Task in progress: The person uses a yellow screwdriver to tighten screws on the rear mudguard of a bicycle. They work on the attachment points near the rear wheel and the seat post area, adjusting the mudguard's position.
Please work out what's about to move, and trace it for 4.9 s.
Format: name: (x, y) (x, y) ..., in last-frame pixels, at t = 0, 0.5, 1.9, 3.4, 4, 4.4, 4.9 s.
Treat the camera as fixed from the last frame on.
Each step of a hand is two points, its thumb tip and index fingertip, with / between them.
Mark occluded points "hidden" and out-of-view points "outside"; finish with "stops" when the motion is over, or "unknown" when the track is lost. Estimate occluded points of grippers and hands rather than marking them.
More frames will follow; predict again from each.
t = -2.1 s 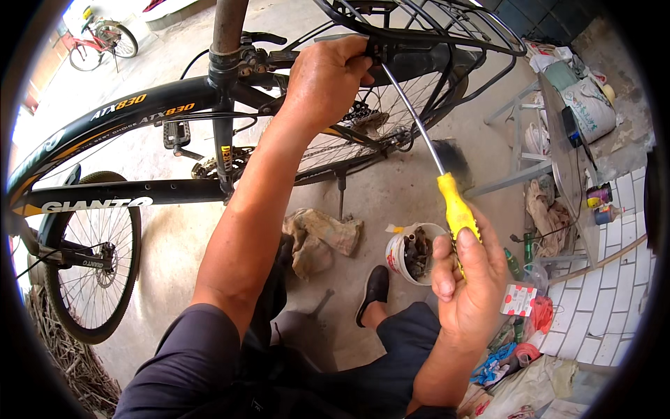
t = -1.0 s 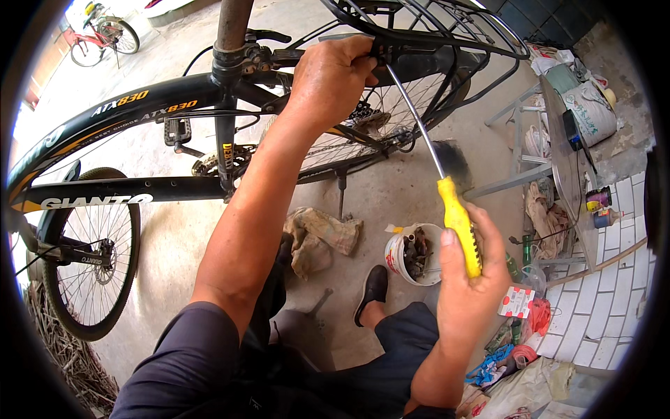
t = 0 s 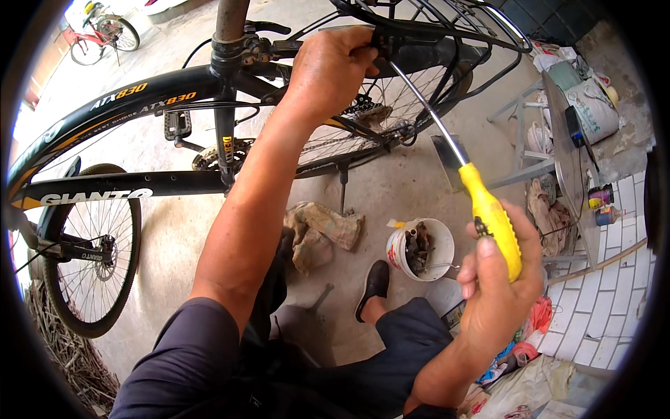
yellow-handled screwdriver: (470, 176) (482, 181) (472, 175) (455, 177) (500, 172) (481, 166) (485, 171)
small metal wrench: hidden hidden hidden hidden (338, 28) (344, 33) (351, 39)
left hand: (370, 52)/(376, 41) (365, 49)/(371, 33) (368, 54)/(375, 36) (376, 50)/(380, 42) (372, 53)/(370, 40) (368, 51)/(366, 36) (366, 45)/(350, 33)
right hand: (483, 239)/(503, 204) (501, 237)/(511, 207) (492, 237)/(504, 203) (465, 237)/(480, 204) (503, 232)/(523, 204) (488, 226)/(509, 198) (492, 227)/(509, 203)

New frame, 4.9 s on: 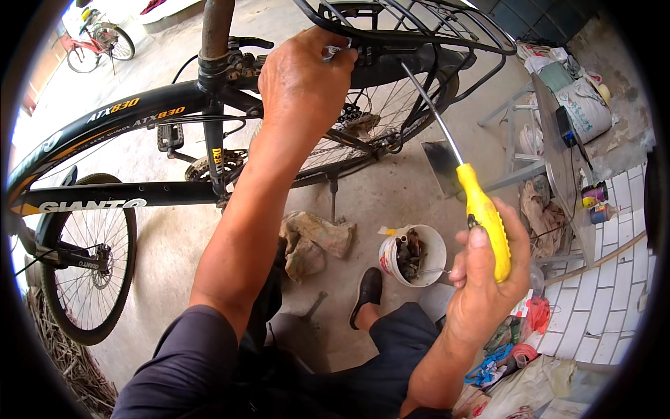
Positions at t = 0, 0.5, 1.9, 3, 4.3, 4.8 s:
yellow-handled screwdriver: (466, 175) (463, 175) (457, 170) (436, 178) (457, 170) (446, 166)
left hand: (346, 55)/(331, 44) (349, 43)/(334, 36) (365, 50)/(366, 46) (368, 54)/(370, 45) (373, 62)/(369, 46) (385, 59)/(398, 35)
right hand: (474, 231)/(493, 206) (469, 234)/(490, 206) (471, 225)/(487, 195) (424, 240)/(470, 208) (473, 208)/(471, 188) (458, 204)/(453, 186)

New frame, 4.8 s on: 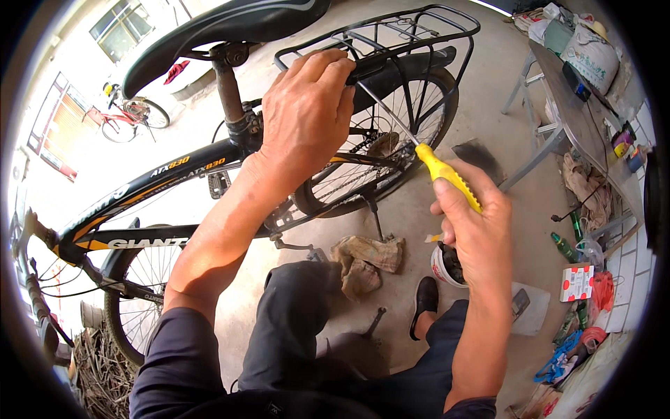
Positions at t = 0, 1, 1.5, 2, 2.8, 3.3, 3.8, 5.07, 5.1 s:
left hand: (349, 88)/(349, 67) (359, 73)/(344, 65) (358, 70)/(345, 68) (357, 69)/(342, 64) (352, 66)/(342, 66) (353, 67)/(341, 68) (353, 67)/(343, 67) (379, 75)/(351, 68) (377, 75)/(349, 67)
right hand: (440, 182)/(441, 170) (465, 176)/(456, 170) (449, 177)/(442, 170) (448, 187)/(442, 177) (423, 190)/(430, 179) (442, 182)/(431, 175) (440, 182)/(428, 177) (455, 177)/(452, 163) (451, 178)/(451, 162)

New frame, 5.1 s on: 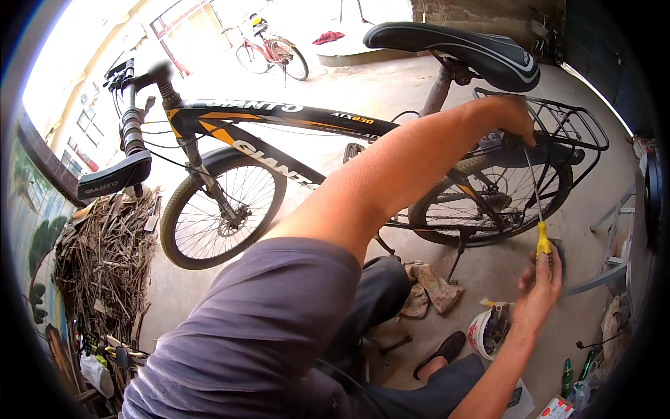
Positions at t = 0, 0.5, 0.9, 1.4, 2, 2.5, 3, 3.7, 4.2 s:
left hand: (532, 148)/(513, 128) (534, 146)/(516, 129) (527, 137)/(515, 129) stops
right hand: (546, 252)/(549, 242) (549, 252)/(542, 245) (532, 253)/(534, 245) (532, 252)/(534, 244) (527, 251)/(534, 241) (522, 252)/(540, 243) (521, 251)/(532, 244) (529, 250)/(531, 242) (543, 247)/(528, 242)

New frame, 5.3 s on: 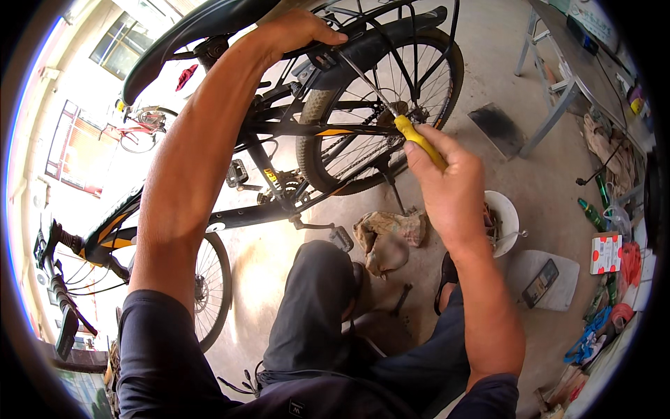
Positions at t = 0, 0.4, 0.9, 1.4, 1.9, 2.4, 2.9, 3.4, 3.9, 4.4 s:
yellow-handled screwdriver: (403, 125) (408, 119) (407, 115) (408, 114) (401, 116) (403, 119) (402, 114) (413, 112) (419, 112) (418, 113)
left hand: (343, 38)/(333, 44) (341, 37)/(329, 44) (341, 40)/(332, 43) (341, 40)/(332, 42) (340, 45)/(329, 48) (339, 49)/(327, 47) (331, 43)/(320, 46) (332, 36)/(318, 45) (326, 33)/(315, 41) (324, 30)/(312, 40)
right hand: (410, 146)/(417, 129) (447, 130)/(434, 134) (429, 131)/(426, 135) (445, 130)/(430, 138) (417, 147)/(431, 133) (420, 146)/(438, 130) (419, 140)/(439, 128) (415, 134)/(448, 119) (410, 135)/(464, 109) (407, 141)/(457, 113)

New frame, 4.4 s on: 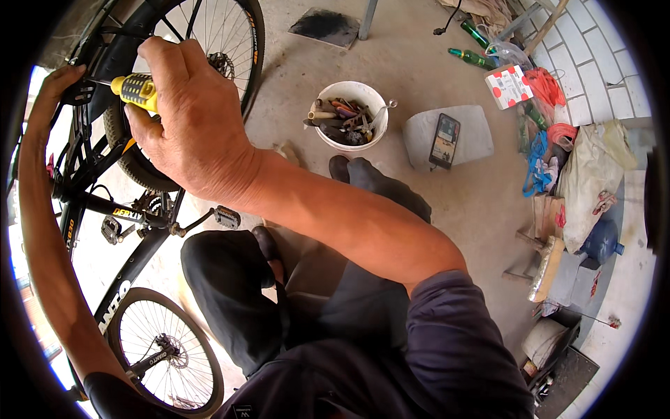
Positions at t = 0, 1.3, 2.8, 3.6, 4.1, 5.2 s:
yellow-handled screwdriver: (121, 87) (124, 81) (117, 87) (119, 85) (122, 84) (133, 78)
left hand: (82, 64)/(80, 79) (93, 66)/(92, 72) stops
right hand: (140, 114)/(152, 52) (155, 93)/(176, 55) (153, 108)/(161, 58) (154, 104)/(165, 55) (159, 100)/(170, 56) (169, 86)/(184, 47)

